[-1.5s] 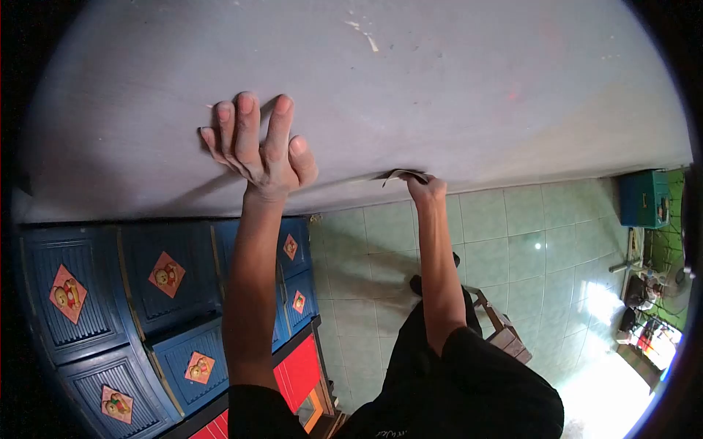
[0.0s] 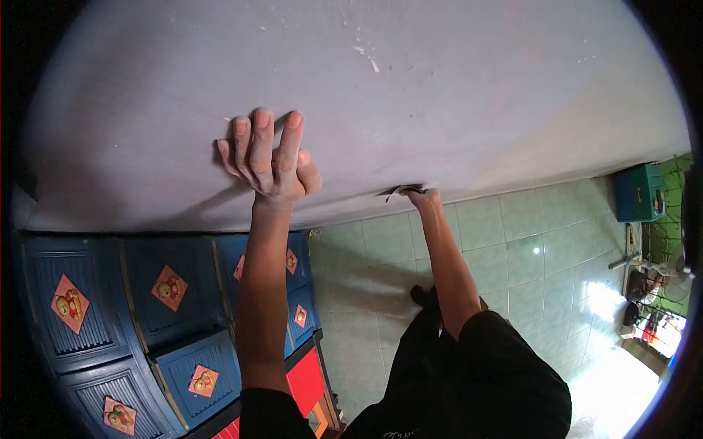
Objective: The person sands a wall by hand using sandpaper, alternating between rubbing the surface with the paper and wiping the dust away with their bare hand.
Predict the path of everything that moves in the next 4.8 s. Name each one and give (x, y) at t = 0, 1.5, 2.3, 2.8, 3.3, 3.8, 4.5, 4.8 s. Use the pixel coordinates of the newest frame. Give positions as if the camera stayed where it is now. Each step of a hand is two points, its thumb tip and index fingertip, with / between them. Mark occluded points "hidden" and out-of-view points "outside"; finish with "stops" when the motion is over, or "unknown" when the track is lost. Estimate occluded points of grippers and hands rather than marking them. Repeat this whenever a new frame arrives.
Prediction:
reddish-brown sandpaper sheet: (405, 190) (389, 242) (328, 202) stops
right hand: (432, 166)/(421, 157) (403, 246)/(400, 237) (430, 160)/(491, 122) (425, 167)/(498, 126) unknown

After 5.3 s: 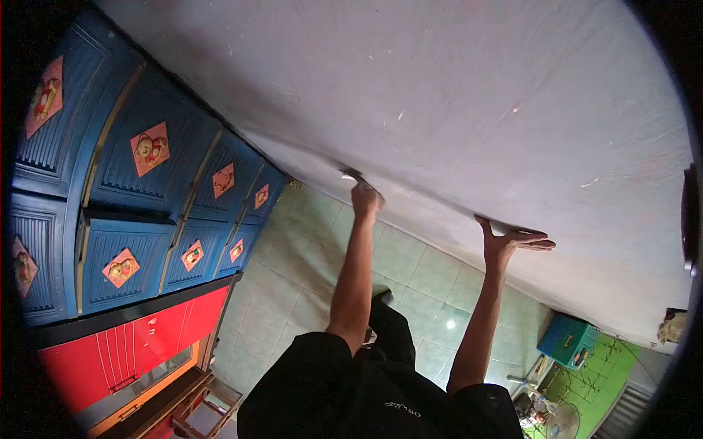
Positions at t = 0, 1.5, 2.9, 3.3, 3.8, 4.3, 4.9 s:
reddish-brown sandpaper sheet: (360, 182) (399, 202) (433, 212) (386, 197) (357, 175) (349, 176) (338, 177)
left hand: (371, 185)/(374, 185) (405, 198)/(410, 191) (441, 209)/(433, 206) (386, 187)/(393, 185) (362, 172)/(368, 176) (348, 166)/(349, 163) (338, 161)/(339, 164)
right hand: (477, 214)/(543, 232) (538, 260)/(501, 234) (529, 257)/(504, 242) (527, 263)/(505, 247) (485, 239)/(463, 221) (453, 220)/(431, 200) unknown

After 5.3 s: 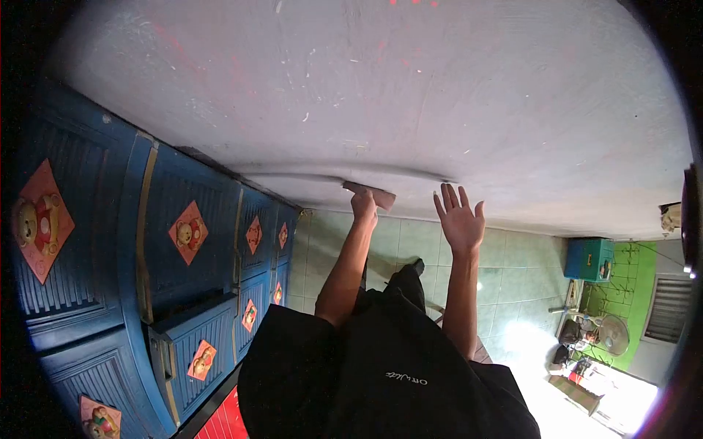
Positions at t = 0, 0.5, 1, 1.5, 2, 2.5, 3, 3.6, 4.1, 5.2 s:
reddish-brown sandpaper sheet: (371, 194) (367, 195) (362, 193) (362, 188) (358, 191) (364, 190) (365, 191) (378, 190) (355, 192) (335, 184)
left hand: (368, 185)/(365, 180) (363, 186)/(359, 179) (358, 180)/(355, 176) (357, 174)/(354, 167) (352, 183)/(349, 175) (362, 181)/(356, 170) (361, 181)/(356, 173) (375, 180)/(370, 172) (349, 176)/(348, 177) (341, 194)/(328, 173)
right hand: (483, 199)/(459, 183) (485, 193)/(459, 176) (483, 191)/(458, 176) (486, 187)/(456, 173) (489, 186)/(456, 172) (491, 185)/(458, 174) (493, 188)/(456, 172) stops

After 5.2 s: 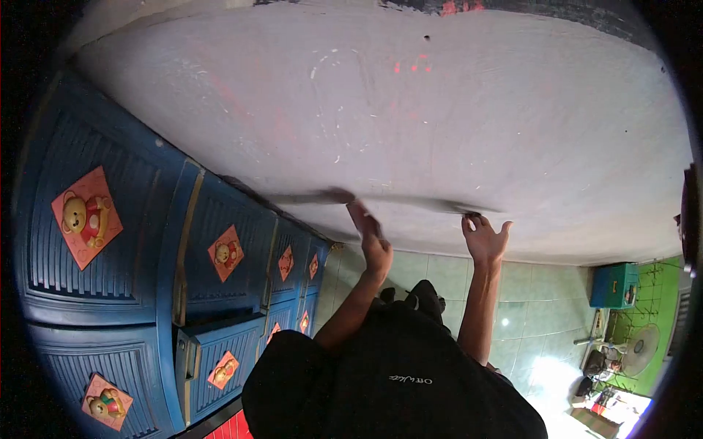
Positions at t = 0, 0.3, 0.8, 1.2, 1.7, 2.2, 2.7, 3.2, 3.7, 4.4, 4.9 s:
reddish-brown sandpaper sheet: (364, 217) (362, 182) (380, 173) (379, 164) (390, 168) (447, 136) (576, 154) (597, 184) (526, 158) (559, 214) (540, 210)
left hand: (369, 226)/(357, 207) (378, 196)/(363, 175) (390, 183)/(386, 164) (386, 167)/(392, 146) (401, 179)/(404, 157) (464, 160)/(477, 133) (577, 182)/(594, 159) (596, 205)/(608, 188) (539, 186)/(529, 169) (569, 220)/(565, 196) (547, 220)/(547, 202)
right hand: (512, 218)/(474, 207) (510, 215)/(475, 207) (510, 215)/(476, 205) (510, 214)/(474, 204) (511, 217)/(474, 205) (538, 222)/(532, 218) (577, 223)/(568, 216) (607, 235)/(598, 226) (609, 239)/(602, 227) (599, 234)/(594, 222) (600, 238)/(595, 224)

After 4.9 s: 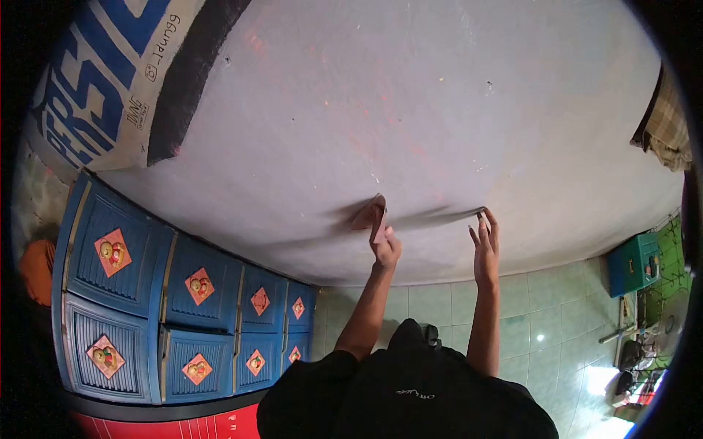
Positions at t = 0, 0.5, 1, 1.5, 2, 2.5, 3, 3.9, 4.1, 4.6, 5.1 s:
reddish-brown sandpaper sheet: (371, 216) (365, 221) (374, 221) (410, 206) (505, 177) (563, 153) (586, 161) (519, 222) (542, 175) (527, 211) (546, 222)
left hand: (386, 223)/(382, 205) (377, 227)/(372, 208) (392, 229)/(387, 213) (425, 217)/(430, 199) (522, 191)/(522, 169) (578, 171)/(571, 152) (596, 176)/(592, 158) (525, 230)/(528, 214) (555, 185)/(552, 169) (536, 217)/(536, 205) (558, 216)/(542, 214)
right hand: (486, 222)/(487, 207) (489, 225)/(503, 214) (496, 223)/(506, 211) (510, 219)/(519, 208) (583, 195)/(601, 196) (590, 188)/(613, 190) (588, 187)/(608, 190) (607, 216)/(614, 208) (608, 218)/(612, 212) (615, 214)/(617, 206) (637, 201)/(632, 198)

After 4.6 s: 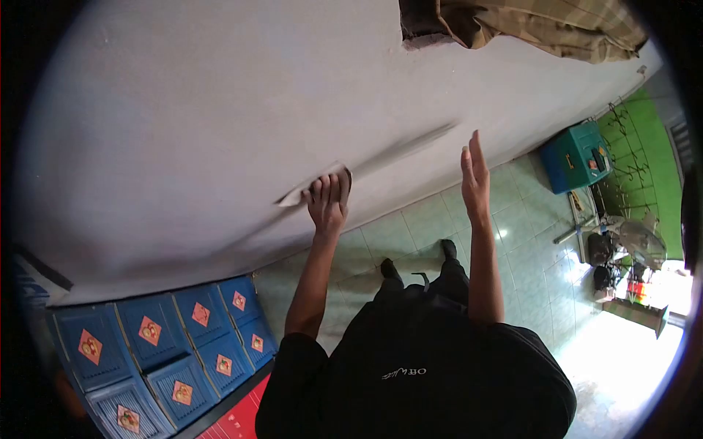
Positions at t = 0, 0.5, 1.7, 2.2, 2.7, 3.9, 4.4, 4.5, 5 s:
reddish-brown sandpaper sheet: (319, 187) (361, 184) (446, 158) (439, 163) (440, 156) (440, 157) (438, 159) (437, 159) (393, 175)
left hand: (337, 187)/(332, 173) (375, 172)/(360, 171) (429, 160)/(431, 149) (425, 166)/(430, 157) (427, 161)/(430, 151) (427, 156)/(433, 147) (425, 161)/(428, 151) (417, 162)/(421, 147) (376, 180)/(382, 169)
right hand: (465, 150)/(477, 132) (525, 113)/(518, 107) (523, 101)/(511, 104) (526, 102)/(512, 105) (526, 101)/(511, 103) (526, 100)/(510, 103) (522, 103)/(509, 103) (523, 105)/(512, 103) (500, 122)/(502, 113)

